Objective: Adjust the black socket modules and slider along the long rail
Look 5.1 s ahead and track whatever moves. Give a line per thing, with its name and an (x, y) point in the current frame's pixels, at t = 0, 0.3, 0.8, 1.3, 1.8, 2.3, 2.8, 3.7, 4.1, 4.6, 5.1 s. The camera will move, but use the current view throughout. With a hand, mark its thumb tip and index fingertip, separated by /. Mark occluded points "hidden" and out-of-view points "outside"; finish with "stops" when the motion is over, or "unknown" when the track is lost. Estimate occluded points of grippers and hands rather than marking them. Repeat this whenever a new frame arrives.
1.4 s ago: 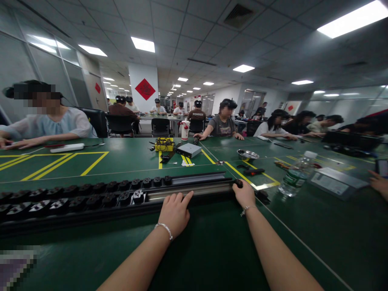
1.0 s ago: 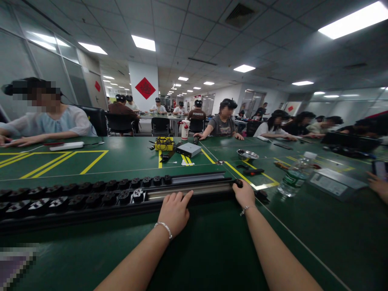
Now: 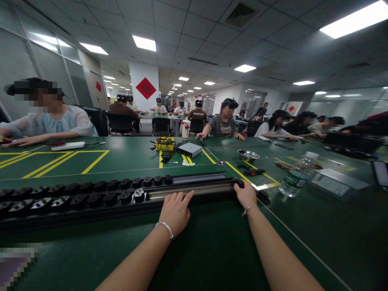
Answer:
right hand: (236, 184)/(236, 181) (236, 184)/(237, 181) (237, 184)/(239, 180) (237, 184)/(239, 180) (238, 184)/(240, 180) (238, 184)/(240, 180) (238, 184)/(240, 180) (238, 184)/(242, 180) stops

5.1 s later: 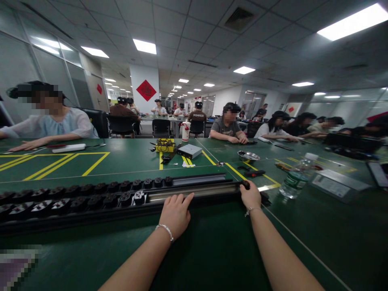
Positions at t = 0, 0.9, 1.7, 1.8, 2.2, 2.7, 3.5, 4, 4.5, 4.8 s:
black socket module: (246, 185) (247, 185) (248, 185) (248, 185) (248, 185) (249, 185) (250, 185) (251, 185) (254, 186) (259, 188)
right hand: (242, 185)/(244, 181) (243, 185)/(246, 181) (244, 185)/(247, 181) (244, 185)/(247, 181) (245, 185)/(247, 181) (245, 185)/(247, 181) (246, 185)/(248, 182) (247, 185)/(249, 182) (250, 186)/(253, 184) (255, 188)/(259, 185)

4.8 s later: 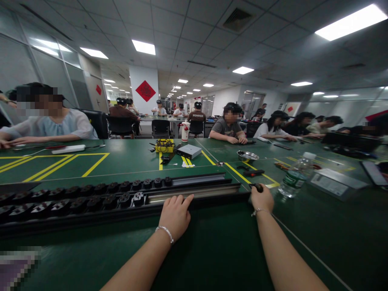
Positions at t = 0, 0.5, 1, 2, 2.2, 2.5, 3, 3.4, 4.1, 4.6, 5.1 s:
left hand: (186, 211)/(194, 196) (186, 211)/(193, 196) (187, 212)/(193, 196) (143, 213)/(144, 194) (145, 215)/(148, 195) (147, 216)/(148, 197) (144, 216)/(149, 198) stops
right hand: (254, 187)/(258, 185) (260, 195)/(264, 190) (256, 195)/(260, 190) (203, 190)/(202, 186) stops

